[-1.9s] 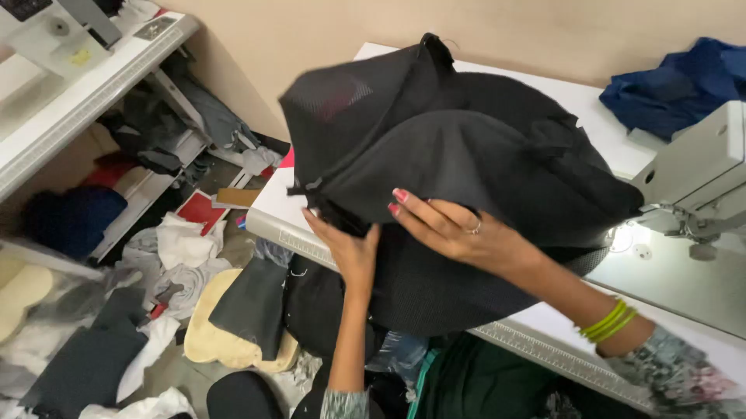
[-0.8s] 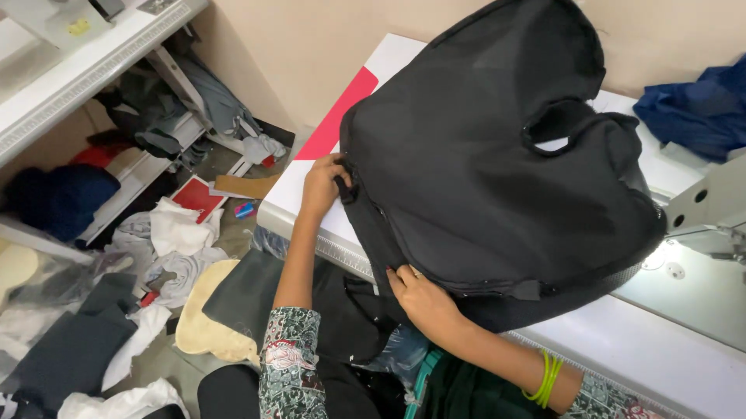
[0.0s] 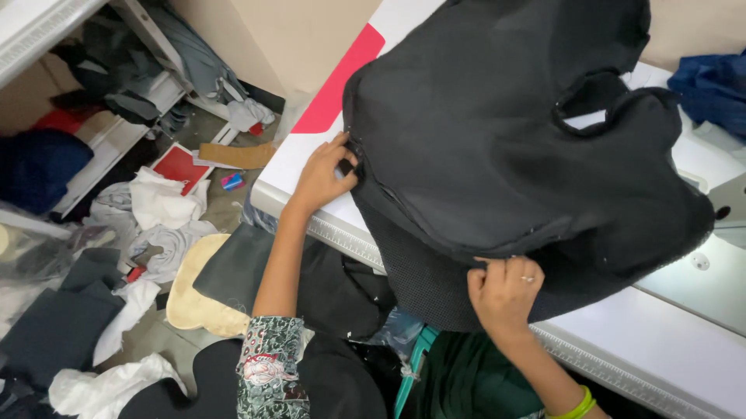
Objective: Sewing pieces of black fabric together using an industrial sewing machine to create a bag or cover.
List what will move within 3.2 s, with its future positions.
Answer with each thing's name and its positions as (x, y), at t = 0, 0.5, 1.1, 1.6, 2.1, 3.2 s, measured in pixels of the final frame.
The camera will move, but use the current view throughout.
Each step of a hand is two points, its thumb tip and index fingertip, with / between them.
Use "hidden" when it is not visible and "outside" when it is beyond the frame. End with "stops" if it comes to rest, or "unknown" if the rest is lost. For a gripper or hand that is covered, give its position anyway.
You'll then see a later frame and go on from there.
black fabric cushion cover: (507, 151) (510, 142) (504, 168) (495, 172) (493, 173) (514, 156)
left hand: (352, 178)/(350, 164) (355, 175)/(346, 159) (355, 178)/(350, 166) (353, 179)/(349, 169) (353, 180)/(348, 171) (427, 320)/(436, 306)
right hand: (484, 266)/(487, 263) (463, 268)/(462, 258) (474, 340)/(471, 322) (443, 335)/(434, 321) (423, 321)/(422, 310) (438, 322)/(441, 311)

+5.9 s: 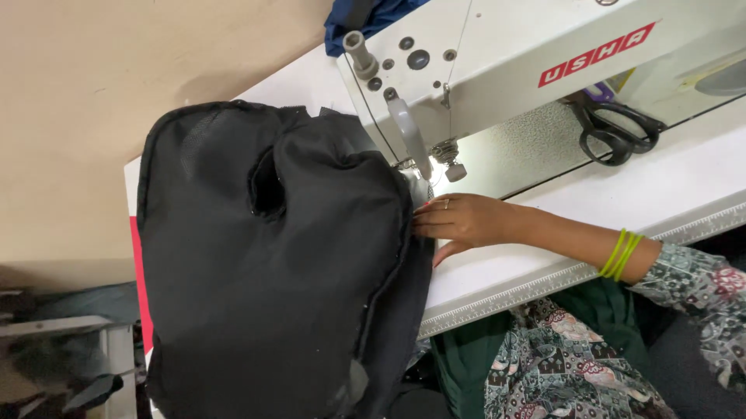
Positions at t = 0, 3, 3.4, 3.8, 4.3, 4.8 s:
black fabric cushion cover: (280, 268) (292, 258) (294, 269) (287, 261) (283, 246) (292, 255)
right hand: (434, 250)/(416, 229) (476, 233)/(449, 228) (473, 240)/(455, 235) (474, 220)/(447, 216) (473, 243)/(454, 237) (486, 262)/(471, 257)

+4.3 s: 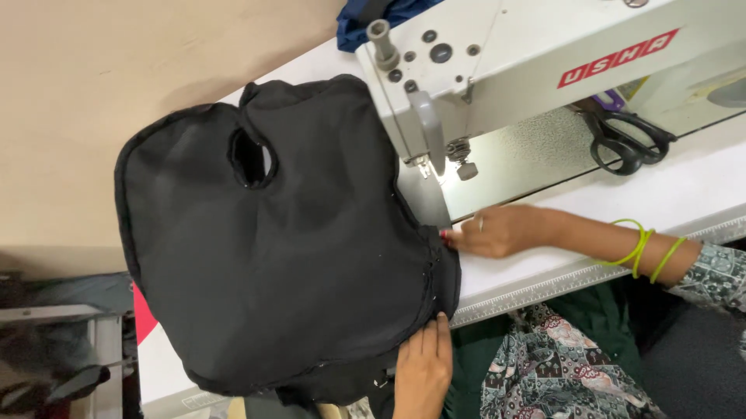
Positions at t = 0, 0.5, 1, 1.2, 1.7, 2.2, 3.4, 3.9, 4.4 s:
black fabric cushion cover: (280, 239) (289, 247) (280, 239) (275, 230) (279, 212) (276, 217) (272, 201) (266, 204) (255, 209)
left hand: (440, 348)/(440, 315) (443, 346)/(446, 321) (439, 332)/(440, 308) (435, 320)/(436, 291) (450, 283)/(445, 258) (439, 278)/(442, 258) (435, 251)/(429, 225) (437, 252)/(433, 227) (433, 216)/(430, 203)
right hand: (468, 237)/(449, 231) (481, 256)/(466, 251) (478, 246)/(459, 241) (475, 231)/(450, 226) (478, 219)/(453, 220) (478, 237)/(461, 233) (466, 210)/(442, 207) (469, 209)/(443, 206) (466, 200)/(437, 197)

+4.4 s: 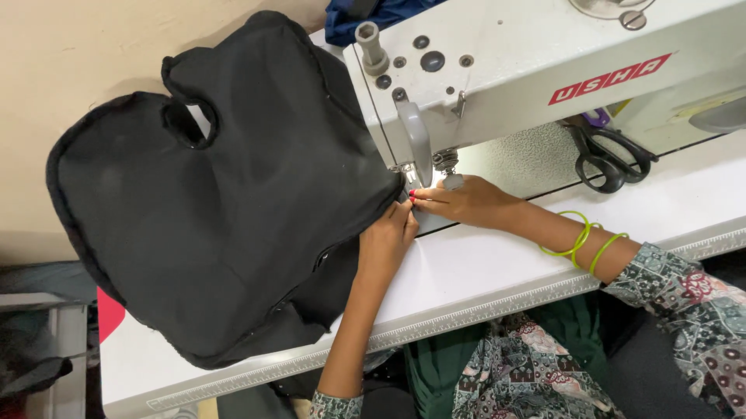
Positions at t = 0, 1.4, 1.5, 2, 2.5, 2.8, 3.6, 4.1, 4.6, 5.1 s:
black fabric cushion cover: (227, 192) (221, 215) (217, 223) (225, 230) (224, 217) (224, 222) (239, 269) (250, 286) (266, 290) (266, 295)
left hand: (411, 214)/(409, 200) (354, 288)/(350, 268) (354, 326)/(340, 313) (315, 321)/(312, 303) (330, 322)/(326, 297) (312, 313)/(310, 304) (367, 324)/(364, 327) (377, 325)/(374, 321) (411, 318)/(408, 311) (406, 304)/(403, 296)
right hand: (447, 200)/(418, 194) (400, 262)/(385, 258) (375, 287)/(357, 282) (359, 286)/(337, 280) (372, 278)/(350, 273) (407, 240)/(398, 228) (439, 205)/(411, 198) (422, 223)/(407, 216) (441, 219)/(419, 214) (439, 229)/(415, 225)

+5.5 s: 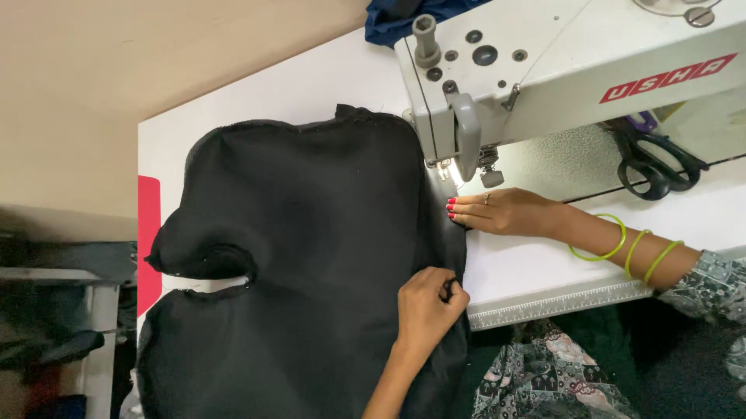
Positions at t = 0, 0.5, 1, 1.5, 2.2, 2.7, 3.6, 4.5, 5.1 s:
black fabric cushion cover: (309, 274) (304, 254) (309, 246) (316, 241) (320, 239) (321, 237) (311, 206) (295, 214) (317, 217)
left hand: (454, 284)/(451, 278) (448, 252)/(444, 244) (460, 249)/(458, 239) (465, 250)/(458, 239) (471, 256)/(471, 235) (473, 254)/(471, 232) (457, 205)/(454, 187) (458, 191)/(444, 188) (258, 272)/(229, 276)
right hand: (477, 216)/(453, 213) (480, 201)/(450, 196) (478, 217)/(457, 209) (486, 213)/(462, 210) (490, 218)/(465, 214) (490, 218)/(471, 213) (486, 195)/(461, 185) (501, 161)/(472, 171) (468, 257)/(461, 221)

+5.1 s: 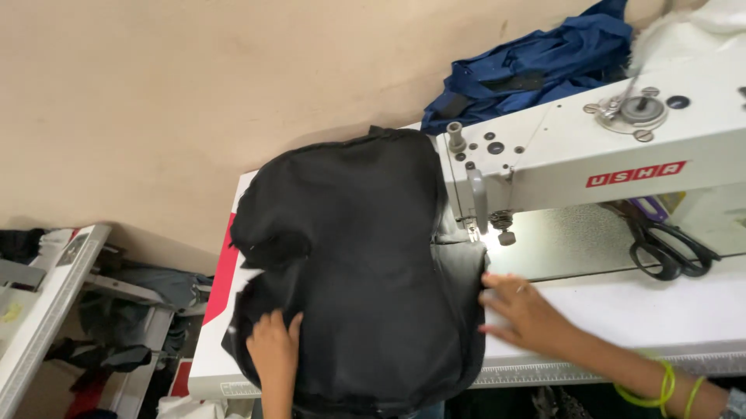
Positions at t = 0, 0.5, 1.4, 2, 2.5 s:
black fabric cushion cover: (356, 274) (339, 276) (347, 280) (350, 278) (341, 284)
left hand: (298, 314)/(273, 313) (364, 338)/(357, 322) (347, 269)/(340, 237) (293, 307)/(293, 281) outside
right hand: (485, 331)/(481, 296) outside/(426, 399) outside/(418, 394) outside/(419, 395) outside/(427, 403)

